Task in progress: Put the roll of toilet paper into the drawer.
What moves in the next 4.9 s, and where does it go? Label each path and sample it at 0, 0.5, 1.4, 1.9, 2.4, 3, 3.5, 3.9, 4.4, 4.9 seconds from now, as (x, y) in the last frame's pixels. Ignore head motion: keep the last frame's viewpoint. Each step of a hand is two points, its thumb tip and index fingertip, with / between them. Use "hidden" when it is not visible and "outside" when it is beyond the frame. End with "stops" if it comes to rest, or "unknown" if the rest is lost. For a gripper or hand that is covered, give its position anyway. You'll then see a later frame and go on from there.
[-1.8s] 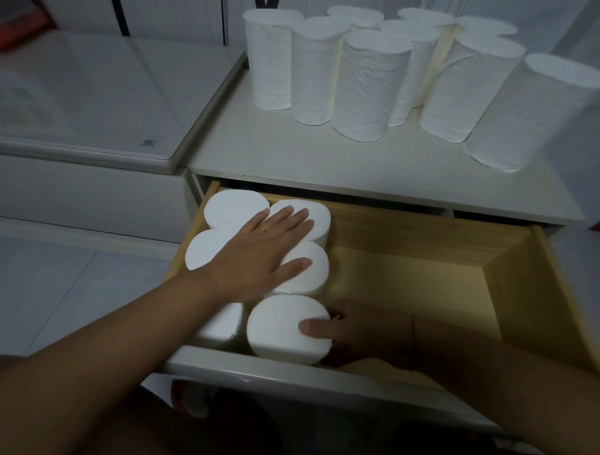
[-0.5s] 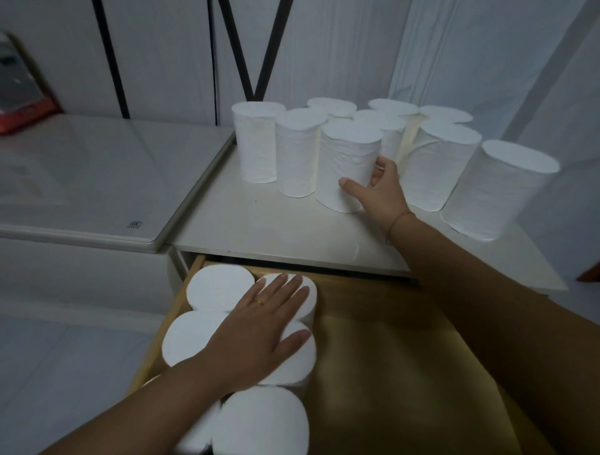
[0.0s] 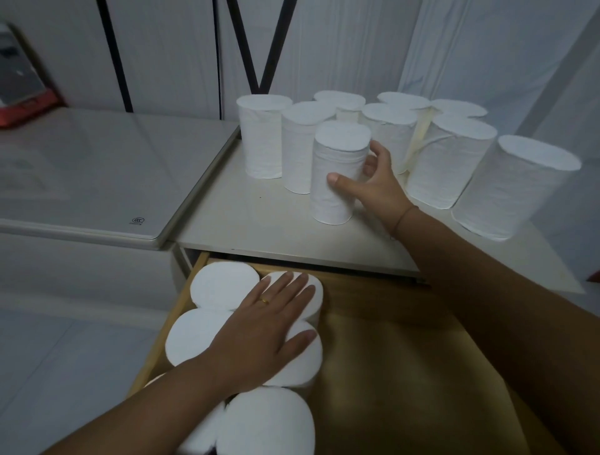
white toilet paper roll: (338, 173) (340, 187) (365, 315) (355, 333) (355, 336) (350, 325) (353, 324) (352, 325) (352, 316) (353, 310)
left hand: (313, 329)/(317, 279) (313, 327)/(316, 279) (312, 330)/(317, 281) (313, 329)/(316, 282) (314, 328)/(317, 282) (311, 329)/(316, 283) (313, 333)/(326, 291) (313, 333)/(327, 294) (313, 333)/(326, 293) (327, 318)/(339, 278)
right hand: (329, 174)/(367, 142) (321, 189)/(359, 141) (348, 344)/(378, 257) (335, 359)/(363, 287) (364, 358)/(331, 286) (338, 342)/(360, 283) (348, 341)/(364, 285) (347, 341)/(365, 289) (348, 334)/(372, 286) (344, 332)/(369, 280)

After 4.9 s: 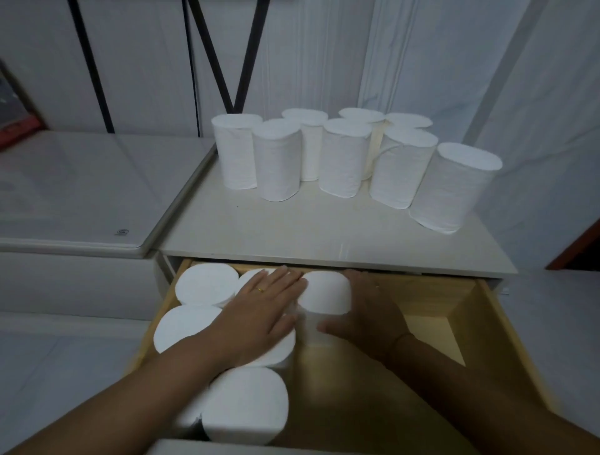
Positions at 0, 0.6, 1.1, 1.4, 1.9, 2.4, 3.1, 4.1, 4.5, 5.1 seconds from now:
white toilet paper roll: (277, 160) (277, 160) (277, 159) (277, 163) (326, 207) (385, 256) (393, 326) (385, 342) (384, 344) (357, 370)
left hand: (298, 309)/(308, 273) (326, 312)/(332, 276) (322, 315)/(329, 275) (322, 315)/(329, 276) (322, 316)/(330, 277) (323, 319)/(332, 281) (322, 322)/(332, 285) stops
right hand: (315, 322)/(337, 275) (272, 184)/(309, 153) (257, 169)/(300, 144) (261, 175)/(297, 147) (312, 229)/(338, 184) (369, 293)/(379, 237) (383, 361)/(385, 303) (419, 346)/(393, 310) (385, 328)/(375, 312) (369, 355)/(369, 343)

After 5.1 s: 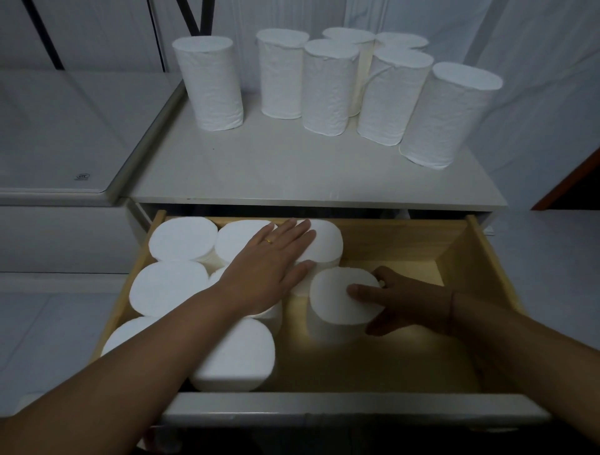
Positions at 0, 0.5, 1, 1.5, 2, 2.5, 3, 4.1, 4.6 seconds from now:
white toilet paper roll: (343, 304) (320, 299) stops
white toilet paper roll: (449, 115) (449, 115) (449, 115) (449, 115) (428, 121) (409, 124) (410, 135) (385, 273) (381, 276)
left hand: (310, 259)/(315, 226) (312, 264)/(315, 226) (312, 262)/(316, 225) (314, 261)/(317, 226) (314, 261)/(317, 225) (313, 260)/(317, 225) (313, 261)/(317, 226) (322, 273)/(327, 231) (322, 273)/(327, 233)
right hand: (354, 289)/(355, 279) (330, 279)/(328, 278) (326, 270)/(326, 275) (436, 140)/(485, 125) (430, 139)/(452, 124) (417, 112)/(448, 70) (401, 127)/(427, 71) (376, 287)/(383, 219) (375, 270)/(375, 225)

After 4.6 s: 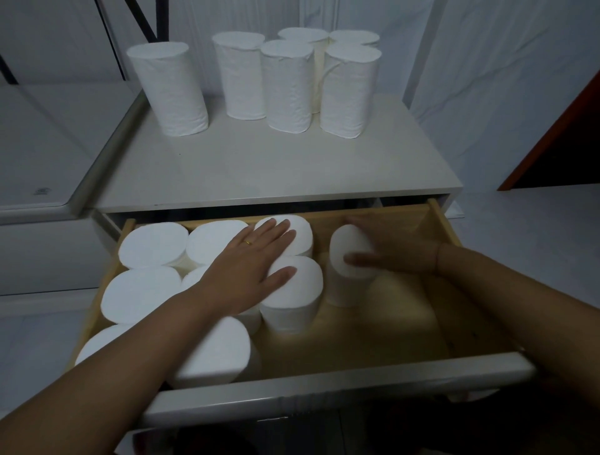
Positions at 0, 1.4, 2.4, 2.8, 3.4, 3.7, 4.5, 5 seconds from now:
white toilet paper roll: (352, 264) (311, 341) (294, 338) stops
left hand: (292, 266)/(296, 227) (292, 265)/(294, 228) (273, 236)/(268, 197) (216, 205)/(204, 171) (209, 199)/(193, 169) (210, 198)/(193, 169) (210, 198)/(192, 168) (208, 195)/(190, 165)
right hand: (343, 258)/(343, 216) (313, 328)/(320, 324) (278, 242)/(307, 249) (200, 154)/(224, 128) (146, 105)/(204, 74) (139, 97)/(202, 65) (154, 98)/(205, 67) (149, 95)/(192, 72)

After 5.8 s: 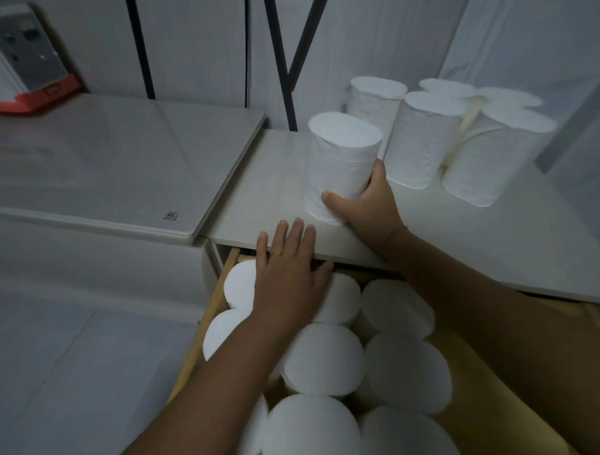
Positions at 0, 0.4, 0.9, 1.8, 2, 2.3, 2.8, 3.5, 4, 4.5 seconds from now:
white toilet paper roll: (339, 169) (403, 207) (408, 187) (478, 247) (547, 288) (539, 341) (484, 351) (471, 350) (469, 342) (464, 337)
left hand: (329, 256)/(311, 218) (374, 280)/(355, 233) (374, 285)/(357, 236) (390, 304)/(377, 248) (418, 347)/(412, 285) (419, 360)/(413, 299) (419, 360)/(414, 299) (420, 361)/(415, 301) (418, 361)/(414, 300) (430, 361)/(424, 299)
right hand: (321, 192)/(355, 159) (387, 239)/(408, 188) (394, 213)/(455, 168) (446, 246)/(514, 173) (518, 295)/(584, 201) (501, 349)/(557, 268) (454, 373)/(492, 314) (470, 378)/(463, 298) (460, 364)/(473, 298) (451, 356)/(475, 302)

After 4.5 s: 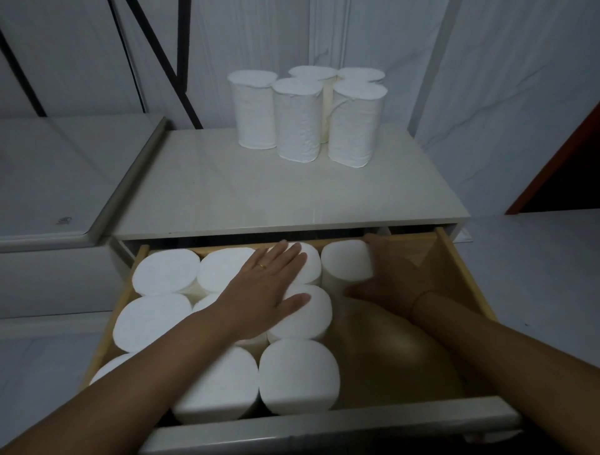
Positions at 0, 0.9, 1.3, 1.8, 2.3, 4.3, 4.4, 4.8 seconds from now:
white toilet paper roll: (355, 124) (355, 124) (356, 124) (354, 128) (390, 193) hidden (372, 327) (364, 324)
left hand: (309, 291)/(308, 247) (339, 285)/(339, 246) stops
right hand: (341, 289)/(356, 243) (355, 214)/(367, 192) (348, 136)/(377, 119) (336, 137)/(366, 118) (382, 219)/(389, 173) unknown

